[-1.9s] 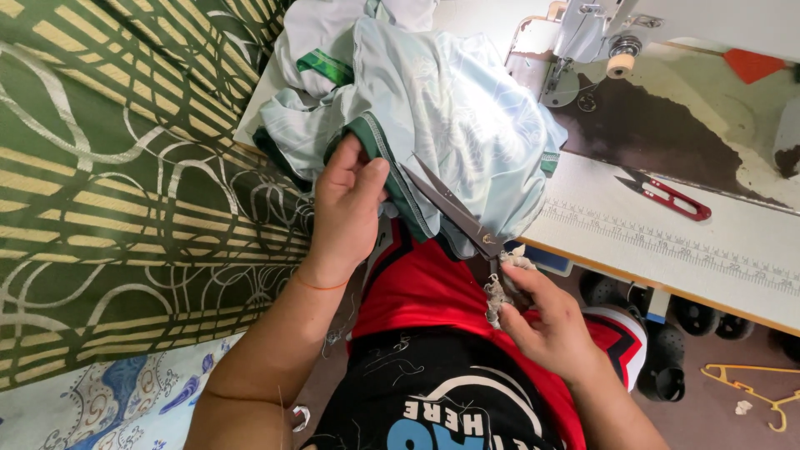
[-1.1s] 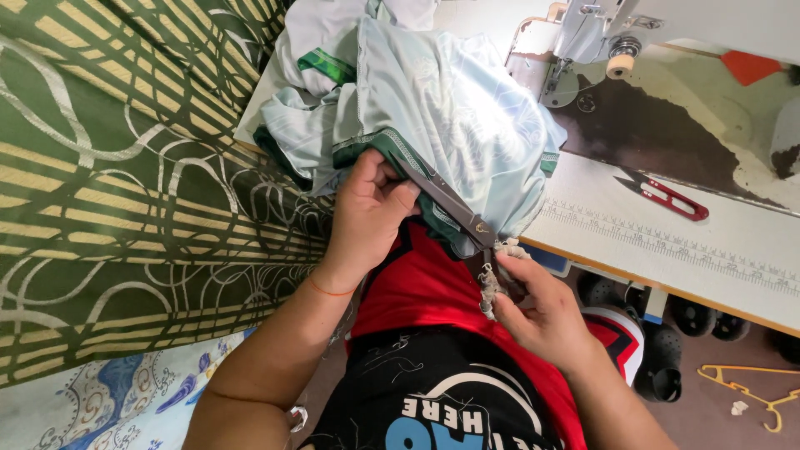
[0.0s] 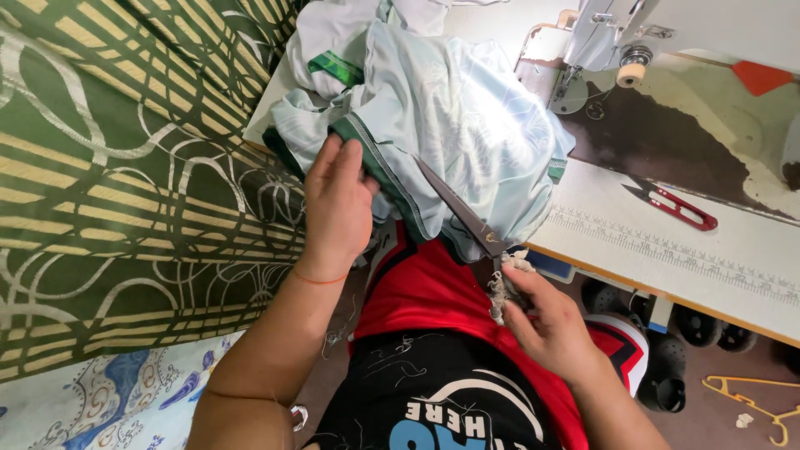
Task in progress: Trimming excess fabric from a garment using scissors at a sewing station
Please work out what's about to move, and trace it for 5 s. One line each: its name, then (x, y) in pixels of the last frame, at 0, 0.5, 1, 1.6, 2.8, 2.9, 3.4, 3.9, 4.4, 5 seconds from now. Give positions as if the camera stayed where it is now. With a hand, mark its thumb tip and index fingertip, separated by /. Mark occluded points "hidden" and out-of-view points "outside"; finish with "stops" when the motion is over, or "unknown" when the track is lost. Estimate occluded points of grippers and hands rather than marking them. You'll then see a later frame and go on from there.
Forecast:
large tailor scissors with cloth-wrapped handles: (486, 236) (550, 220) (546, 274) (517, 271) (499, 245) (498, 243) (503, 238) stops
pale blue jersey with dark green trim: (450, 138) (438, 91) (456, 123) (461, 121) (455, 113) stops
left hand: (351, 144)/(359, 144) outside (450, 170)/(456, 165) (449, 155)/(452, 112) (430, 152)/(430, 113) (428, 151)/(428, 114) (432, 155)/(430, 107) (447, 166)/(444, 119) (449, 171)/(445, 124) (432, 138)/(436, 132)
right hand: (509, 307)/(508, 269) (554, 305)/(567, 265) (554, 351)/(567, 312) (526, 342)/(535, 307) (511, 313)/(520, 277) (510, 312)/(519, 275) (515, 308)/(524, 273) stops

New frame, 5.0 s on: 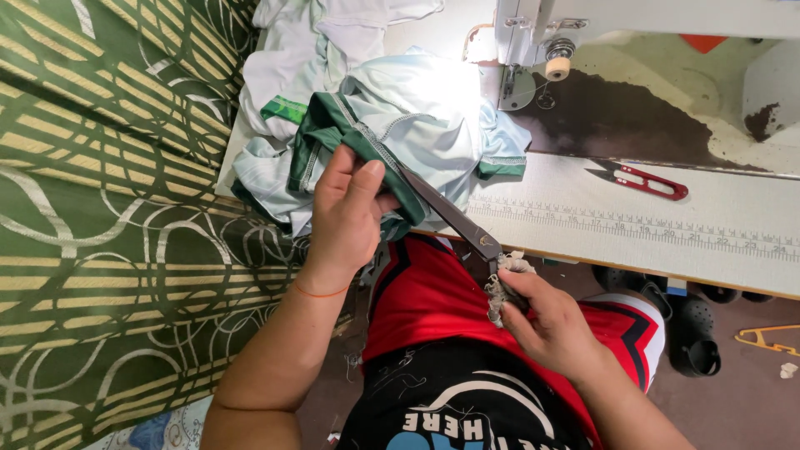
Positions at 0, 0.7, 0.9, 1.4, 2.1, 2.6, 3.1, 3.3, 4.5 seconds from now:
large tailor scissors with cloth-wrapped handles: (481, 241) (481, 237) (483, 240) (485, 239) (484, 236) (484, 237) (481, 236) (481, 238) (526, 233)
left hand: (379, 165)/(383, 158) (397, 187)/(399, 162) (384, 173)/(393, 166) (379, 170)/(394, 170) (385, 181)/(398, 182) (397, 187)/(400, 186) (397, 188)/(396, 190) (397, 190)/(395, 192) (423, 206)/(408, 157)
right hand: (507, 308)/(503, 274) (506, 303)/(506, 268) (507, 305)/(508, 271) (509, 304)/(512, 272) (507, 302)/(509, 267) (508, 303)/(510, 268) (507, 304)/(507, 269) (506, 306)/(507, 271) (546, 313)/(551, 276)

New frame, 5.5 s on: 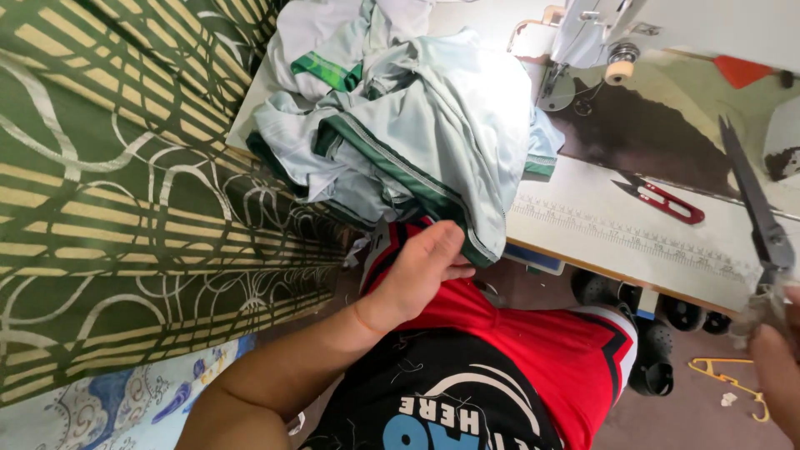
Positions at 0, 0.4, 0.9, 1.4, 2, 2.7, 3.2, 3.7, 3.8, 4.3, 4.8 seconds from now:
large tailor scissors with cloth-wrapped handles: (769, 238) (670, 241) (606, 262) (532, 240) (510, 207) (511, 212) (512, 220) (507, 227) (509, 226) (511, 219) (478, 228)
pale blue jersey with dark green trim: (438, 140) (445, 128) (430, 124) (433, 116) (430, 104) (442, 107) stops
left hand: (456, 231)/(465, 247) outside/(339, 46) (424, 183)/(437, 175) (422, 163)/(422, 138) (436, 141)/(431, 113) (449, 157)/(445, 120) (455, 163)/(453, 128) (427, 127)/(426, 116) (436, 141)/(434, 131) (447, 161)/(449, 145) (405, 181)/(408, 150)
right hand: (754, 325)/(779, 290) (682, 331)/(707, 284) (630, 352)/(644, 309) (562, 320)/(570, 277) (530, 284)/(542, 239) (532, 290)/(533, 251) (531, 297)/(530, 261) (525, 303)/(525, 267) (525, 302)/(528, 267) (525, 295)/(533, 258) (494, 302)/(501, 264)

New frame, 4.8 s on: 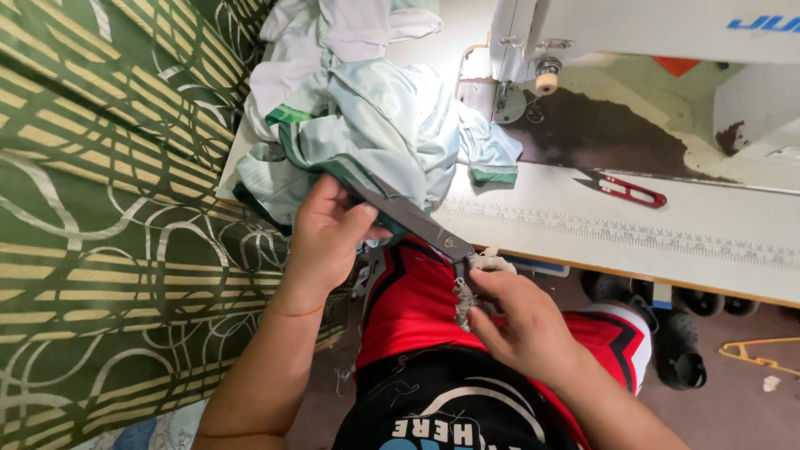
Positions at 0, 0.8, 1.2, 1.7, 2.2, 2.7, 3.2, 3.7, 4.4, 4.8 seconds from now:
large tailor scissors with cloth-wrapped handles: (449, 243) (453, 241) (460, 238) (463, 236) (465, 240) (464, 239) (464, 241) (466, 234) stops
left hand: (371, 209)/(370, 181) (381, 205)/(371, 167) (389, 199)/(383, 170) (396, 202)/(389, 174) (395, 206)/(390, 176) (397, 205)/(391, 172) (342, 158)/(345, 140) (375, 183)/(365, 144) (384, 190)/(372, 143) (385, 190)/(373, 148)
right hand: (475, 311)/(475, 274) (479, 312)/(481, 274) (486, 310)/(489, 271) (489, 309)/(490, 273) (492, 313)/(492, 274) (493, 310)/(490, 277) (493, 310)/(489, 280) (492, 304)/(493, 268) stops

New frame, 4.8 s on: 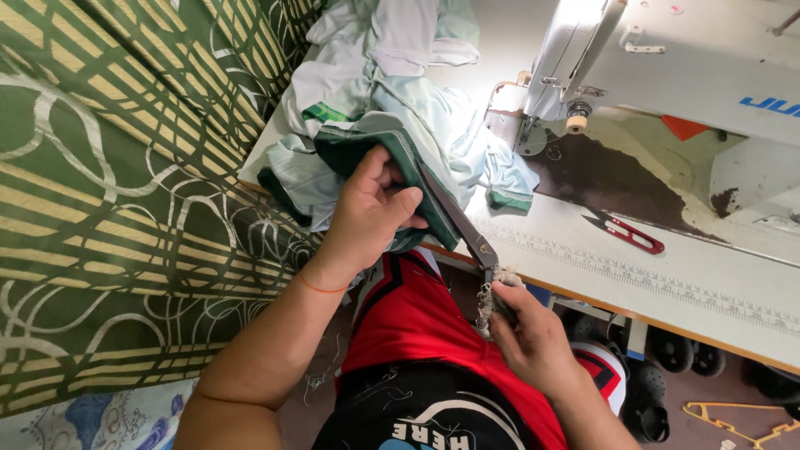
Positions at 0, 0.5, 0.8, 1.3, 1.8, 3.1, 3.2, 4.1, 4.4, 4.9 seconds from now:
left hand: (418, 194)/(412, 154) (395, 161)/(378, 103) (409, 172)/(388, 106) (414, 182)/(398, 116) (417, 186)/(401, 123) (403, 170)/(401, 136) (405, 173)/(402, 134) (409, 181)/(403, 140) (407, 182)/(402, 142) (387, 160)/(382, 137)

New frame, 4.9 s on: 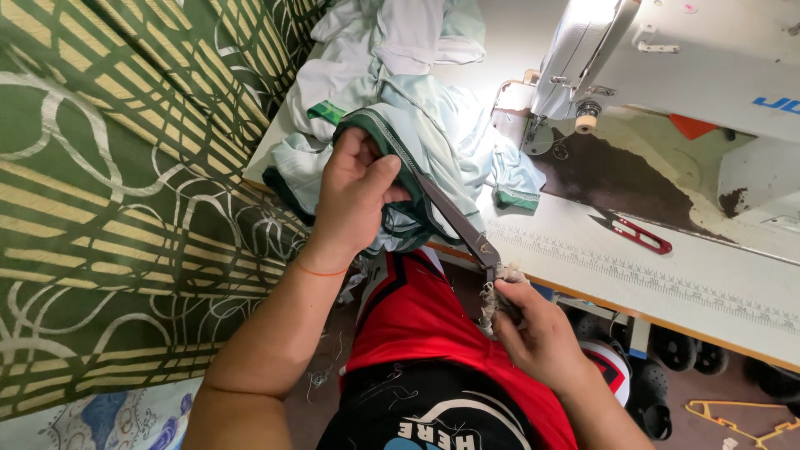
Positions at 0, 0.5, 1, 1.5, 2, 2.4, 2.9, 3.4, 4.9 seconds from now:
large tailor scissors with cloth-wrapped handles: (482, 249) (481, 241) (479, 240) (481, 243) (482, 243) (480, 237) (481, 239) (475, 243) (505, 286)
left hand: (393, 160)/(388, 137) (412, 177)/(406, 160) (409, 180)/(404, 163) (394, 163)/(396, 165) (403, 175)/(407, 171) (406, 177)/(410, 177) (407, 178)/(408, 182) (349, 125)/(348, 162) (420, 197)/(420, 183)
right hand: (499, 316)/(499, 289) (498, 312)/(503, 278) (498, 313)/(501, 280) (501, 313)/(497, 285) (500, 315)/(501, 280) (499, 309)/(503, 276) (499, 310)/(498, 281) (495, 313)/(493, 286) (520, 361)/(534, 319)

